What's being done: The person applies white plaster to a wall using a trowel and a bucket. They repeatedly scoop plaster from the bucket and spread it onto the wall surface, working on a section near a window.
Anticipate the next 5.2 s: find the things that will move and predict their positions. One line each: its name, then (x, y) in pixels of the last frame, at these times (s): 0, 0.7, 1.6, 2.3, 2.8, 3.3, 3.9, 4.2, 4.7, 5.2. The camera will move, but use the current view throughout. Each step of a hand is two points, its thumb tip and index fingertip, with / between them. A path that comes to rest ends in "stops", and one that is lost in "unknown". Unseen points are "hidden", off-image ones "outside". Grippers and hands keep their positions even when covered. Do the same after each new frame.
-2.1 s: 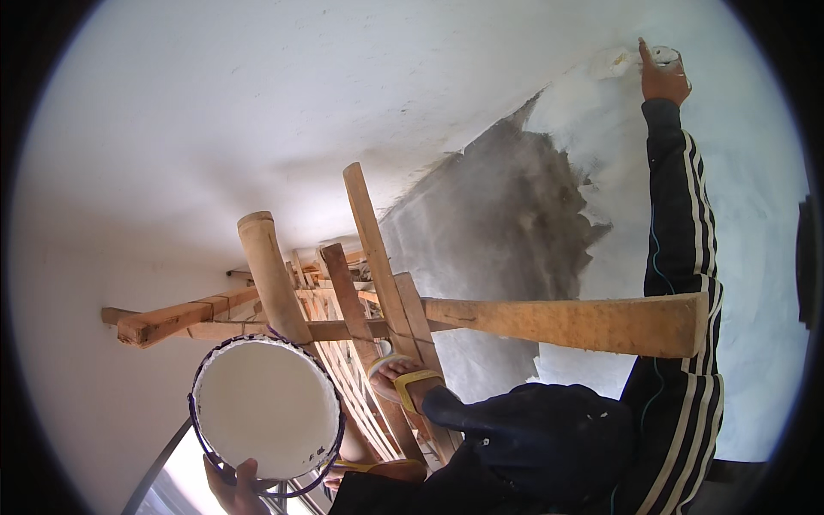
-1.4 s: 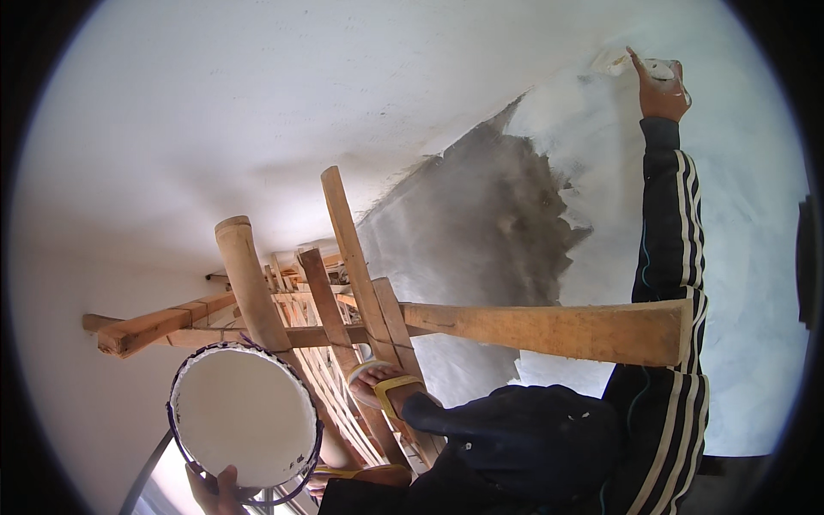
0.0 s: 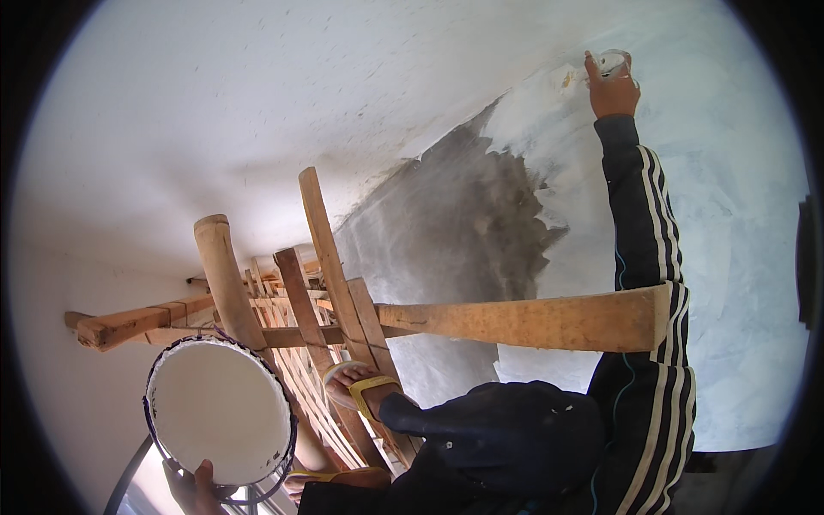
plaster-covered brush: (581, 75) (553, 83) (613, 95) (496, 160) (457, 195) (463, 153) (500, 104) (504, 104) (464, 143) (523, 111)
right hand: (584, 56)/(611, 55) (549, 82)/(536, 62) (610, 90)/(621, 77) (490, 174)/(487, 158) (466, 204)/(467, 189) (471, 163)/(469, 147) (501, 110)/(502, 92) (497, 126)/(489, 115) (452, 169)/(449, 163) (527, 107)/(535, 96)

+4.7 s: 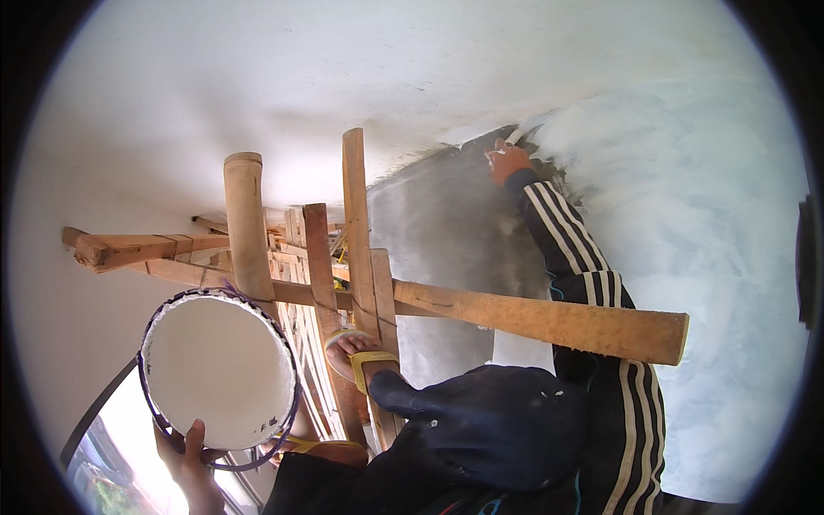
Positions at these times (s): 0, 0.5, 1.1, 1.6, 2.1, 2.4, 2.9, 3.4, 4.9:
purple bucket of white plaster: (218, 372) (221, 365) (224, 365) (230, 358) (245, 351) stops
plaster-covered brush: (510, 140) (576, 126) (671, 135) (453, 401) (263, 337) (258, 341) (281, 361) (323, 354) (323, 337)
left hand: (193, 422)/(168, 401) (191, 416)/(167, 393) (202, 417)/(180, 392) (197, 394)/(179, 388) (215, 394)/(189, 382) (213, 391)/(188, 380) (202, 385)/(186, 374) (212, 390)/(189, 382) (210, 391)/(188, 386)
right hand: (492, 162)/(490, 155) (582, 123)/(592, 114) (714, 153)/(711, 137) (579, 427)/(607, 412) (282, 362)/(272, 356) (274, 361)/(253, 344) (292, 376)/(285, 343) (334, 365)/(331, 344) (350, 345)/(342, 326)

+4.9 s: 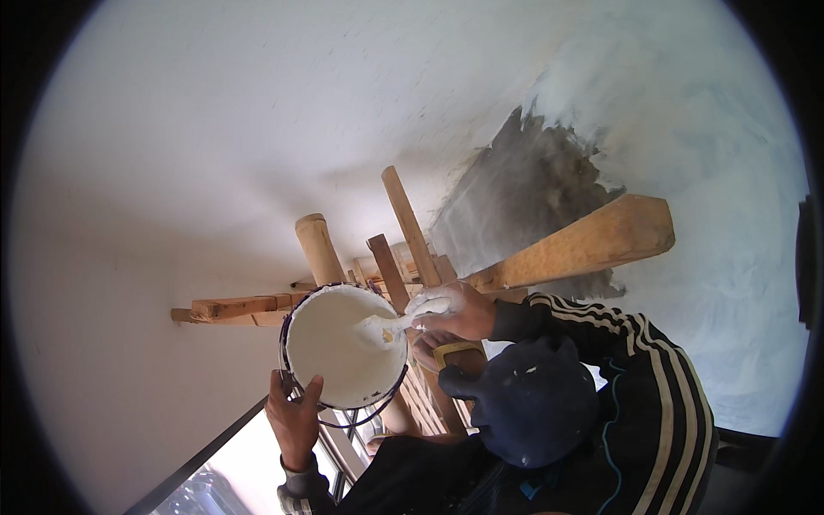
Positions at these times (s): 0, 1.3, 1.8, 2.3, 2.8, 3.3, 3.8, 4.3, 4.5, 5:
purple bucket of white plaster: (345, 346) (341, 341) (374, 206) (414, 203) (342, 268) (323, 346) (330, 341) (325, 345) (324, 352) (318, 348)
plaster-covered brush: (400, 323) (394, 323) (726, 143) (662, 101) (593, 144) (558, 156) (594, 90) (537, 166) (531, 180) (631, 104)
left hand: (316, 378)/(300, 381) (315, 386)/(303, 373) (292, 312)/(269, 276) (363, 244)/(353, 229) (302, 324)/(286, 304) (292, 389)/(270, 369) (300, 383)/(284, 366) (300, 387)/(282, 373) (294, 390)/(275, 376) (289, 384)/(275, 378)

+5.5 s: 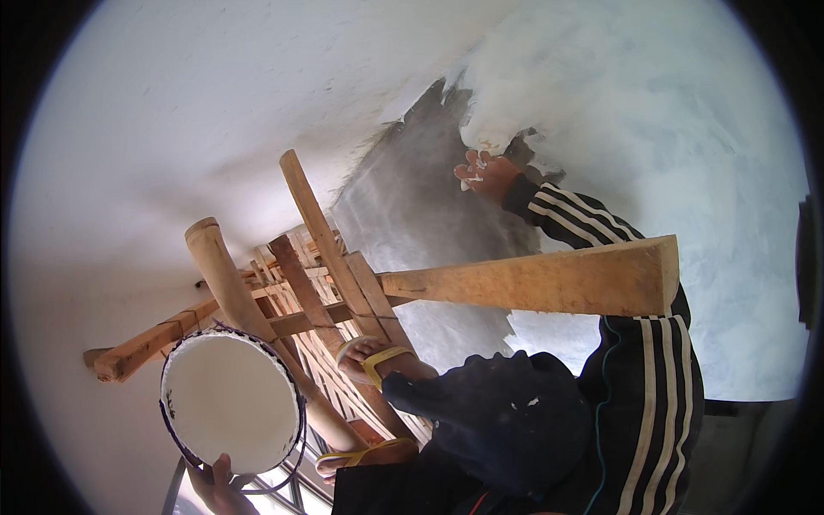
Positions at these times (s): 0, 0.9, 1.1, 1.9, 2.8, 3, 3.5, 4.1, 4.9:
plaster-covered brush: (482, 154) (545, 55) (522, 96) (570, 124) (528, 156) (516, 171) (544, 259) (503, 286) (297, 341)
left hand: (222, 454)/(198, 440) (225, 459)/(197, 443) (230, 452)/(202, 435) (220, 460)/(194, 451) (221, 457)/(193, 448) (223, 454)/(196, 444) (227, 454)/(207, 444) (228, 446)/(215, 443) (249, 446)/(219, 435)
right hand: (470, 181)/(464, 171) (538, 49)/(527, 32) (497, 129)/(491, 117) (575, 119)/(584, 112) (540, 173)/(535, 162) (530, 190)/(516, 179) (578, 232)/(575, 225) (541, 271)/(524, 269) (327, 356)/(312, 337)

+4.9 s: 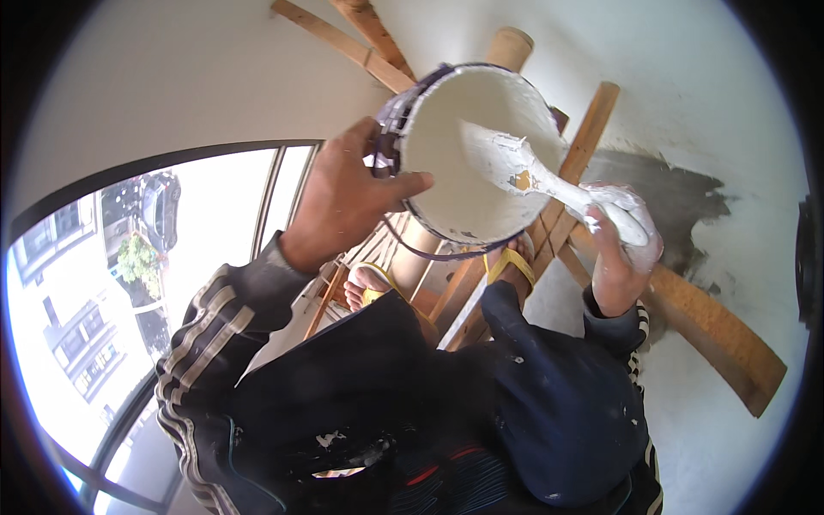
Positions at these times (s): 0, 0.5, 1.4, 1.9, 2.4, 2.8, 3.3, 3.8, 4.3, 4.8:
purple bucket of white plaster: (474, 154) (469, 166) (475, 157) (491, 159) (483, 138) (508, 187) (497, 226) (505, 232) (481, 190) (497, 208)
plaster-covered brush: (541, 180) (538, 147) (531, 242) stops
left hand: (418, 180)/(392, 142) (460, 177)/(416, 131) (411, 118)/(400, 127) (448, 138)/(419, 135) (436, 103)/(429, 96) (480, 148)/(463, 140) (499, 187)/(486, 173) (511, 192)/(493, 175) (467, 143)/(453, 133) (483, 167)/(474, 148)
right hand: (596, 215)/(597, 193) (547, 154)/(570, 131) (721, 334)/(743, 314) (755, 408)/(770, 385) unknown

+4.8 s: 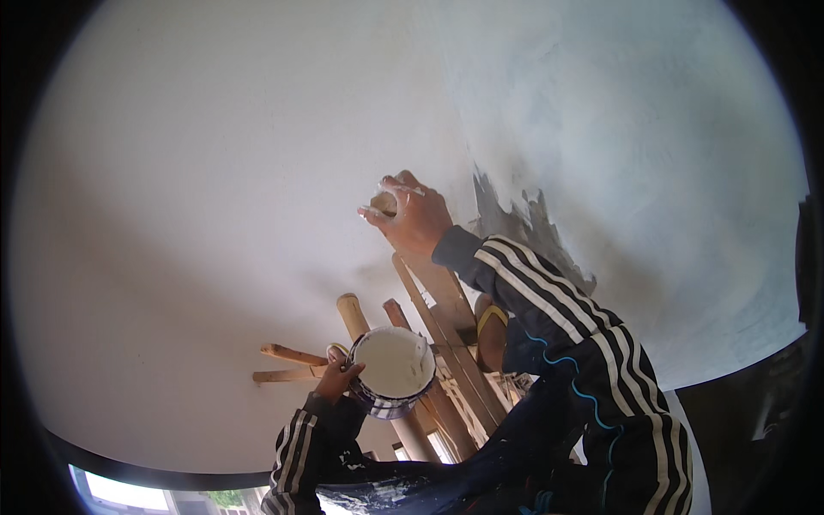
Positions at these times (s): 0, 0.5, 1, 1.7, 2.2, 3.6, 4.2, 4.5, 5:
purple bucket of white plaster: (391, 370) (390, 368) (386, 370) (384, 374) (387, 374) (380, 375) (378, 358) (405, 359) (403, 359)
plaster-covered brush: (418, 359) (418, 359) (414, 356) (410, 361) (417, 362) (417, 355) (414, 320) (436, 337) (447, 354)
left hand: (360, 365)/(359, 364) (368, 368)/(363, 373) (365, 379)/(361, 376) (367, 390)/(363, 387) (362, 392)/(353, 392) (349, 390)/(348, 389) (346, 381)/(348, 382) (374, 381)/(372, 383) (374, 379)/(373, 378)
right hand: (366, 215)/(387, 186) (467, 289)/(462, 268) (416, 351)/(422, 333) (406, 373)/(402, 359) (417, 365)/(419, 347) (412, 352)/(418, 337) (424, 290)/(427, 297) (452, 317)/(447, 319) (455, 351)/(455, 342)

